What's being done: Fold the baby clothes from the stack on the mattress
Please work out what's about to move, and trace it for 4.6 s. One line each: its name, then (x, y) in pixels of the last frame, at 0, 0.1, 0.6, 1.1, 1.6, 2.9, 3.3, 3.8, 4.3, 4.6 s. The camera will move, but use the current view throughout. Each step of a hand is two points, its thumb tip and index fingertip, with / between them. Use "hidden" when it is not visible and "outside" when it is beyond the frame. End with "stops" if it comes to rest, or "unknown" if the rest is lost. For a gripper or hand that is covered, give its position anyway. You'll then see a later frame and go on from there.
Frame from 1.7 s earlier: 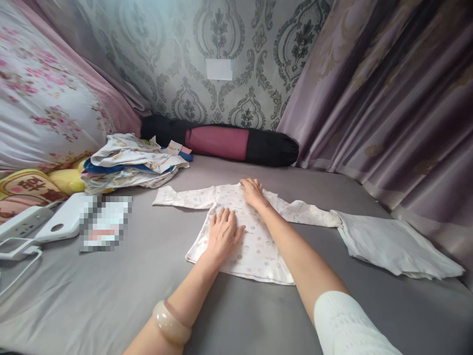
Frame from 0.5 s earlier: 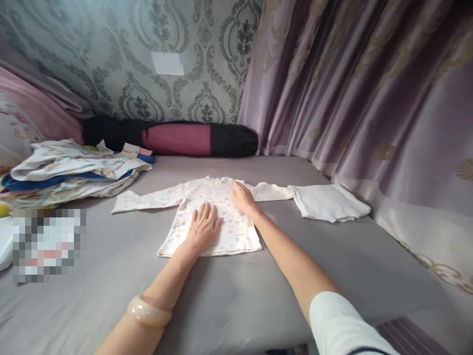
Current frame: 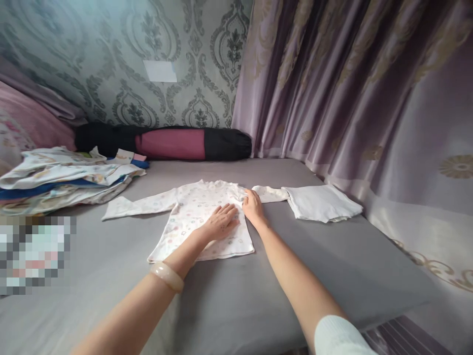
left hand: (237, 221)/(239, 211) (236, 214)/(238, 206) (237, 199)/(238, 195) (237, 201)/(238, 195) unknown
right hand: (247, 197)/(242, 190) (249, 197)/(244, 190) (257, 198)/(255, 193) (265, 200)/(273, 197) (267, 201)/(278, 195) (259, 186)/(261, 182) (277, 183)/(273, 177) (279, 182)/(273, 177) (278, 182)/(272, 176) (276, 181)/(268, 175)

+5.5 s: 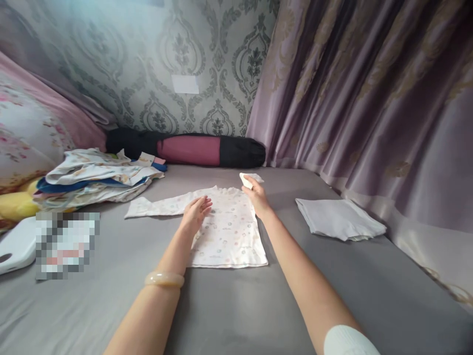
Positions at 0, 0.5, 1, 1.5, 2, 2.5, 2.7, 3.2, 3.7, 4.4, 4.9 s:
left hand: (206, 196)/(207, 198) (211, 198)/(209, 195) (210, 197)/(206, 191) (210, 200)/(209, 197) (209, 204)/(208, 198) (208, 207)/(209, 201) (208, 208)/(209, 202) (209, 209)/(209, 204) (215, 210)/(215, 208) (217, 211)/(214, 204) (218, 212)/(215, 204)
right hand: (243, 188)/(243, 176) (215, 212)/(217, 200) (206, 215)/(199, 210) (252, 210)/(249, 197) (243, 211)/(244, 203) (222, 206)/(230, 196) (229, 205)/(236, 196) (238, 202)/(244, 194) (251, 193)/(251, 193) (250, 192)/(250, 191) (235, 196)/(240, 189)

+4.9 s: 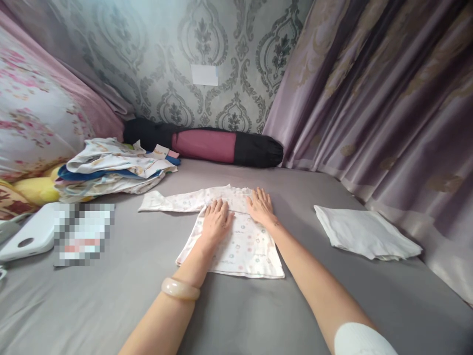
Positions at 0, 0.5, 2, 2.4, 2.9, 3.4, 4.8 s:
left hand: (231, 214)/(228, 204) (230, 214)/(226, 205) (168, 201)/(169, 195) (157, 205)/(152, 202) (156, 206)/(145, 207) (154, 205)/(147, 202) (233, 187)/(228, 186)
right hand: (250, 198)/(255, 190) (248, 200)/(256, 193) (208, 209)/(213, 197) (209, 208)/(213, 197) (209, 200)/(209, 198) (207, 201)/(208, 196) (253, 195)/(244, 199)

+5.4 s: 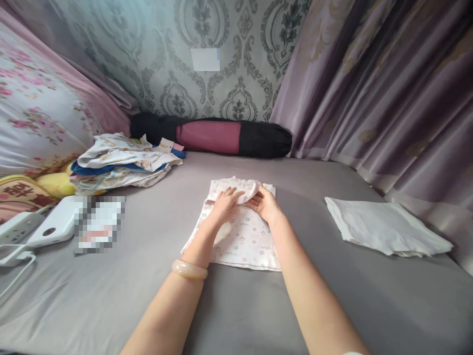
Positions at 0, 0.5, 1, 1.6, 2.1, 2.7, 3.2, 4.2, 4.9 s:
left hand: (232, 203)/(243, 193) (239, 205)/(247, 194) (229, 197)/(224, 190) (239, 198)/(240, 189) (236, 195)/(233, 187) (224, 191)/(221, 183) (227, 190)/(222, 181) (236, 198)/(240, 190) (234, 194)/(234, 186)
right hand: (259, 184)/(253, 187) (258, 190)/(259, 183) (263, 194)/(263, 182) (244, 199)/(241, 188) (246, 199)/(245, 189) (258, 196)/(263, 188) (256, 194)/(259, 184) (242, 198)/(241, 188) (239, 194)/(237, 186)

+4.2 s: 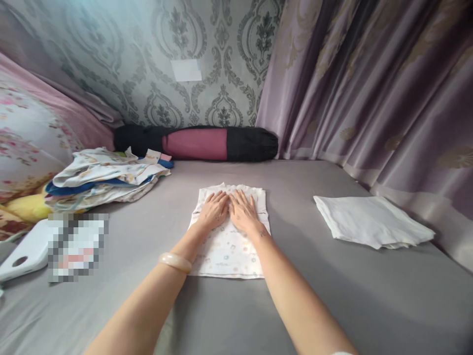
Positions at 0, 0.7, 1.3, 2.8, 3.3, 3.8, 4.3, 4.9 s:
left hand: (225, 205)/(229, 196) (223, 201)/(223, 192) (220, 198)/(217, 191) (213, 217)/(212, 203) (219, 275)/(225, 257) (222, 276)/(223, 274) (223, 266)/(220, 266) (183, 268)/(205, 258)
right hand: (231, 205)/(230, 194) (228, 201)/(226, 192) (232, 199)/(232, 188) (250, 211)/(249, 199) (234, 260)/(227, 242) (237, 281)/(226, 266) (247, 264)/(237, 263) (282, 266)/(252, 255)

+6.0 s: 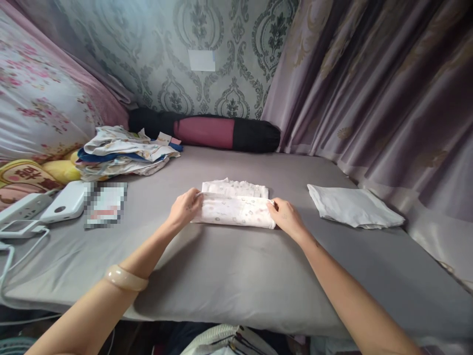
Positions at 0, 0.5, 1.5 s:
left hand: (201, 197)/(202, 198) (208, 185)/(207, 186) (205, 181)/(203, 184)
right hand: (269, 204)/(269, 210) (267, 190)/(267, 192) (269, 192)/(267, 190)

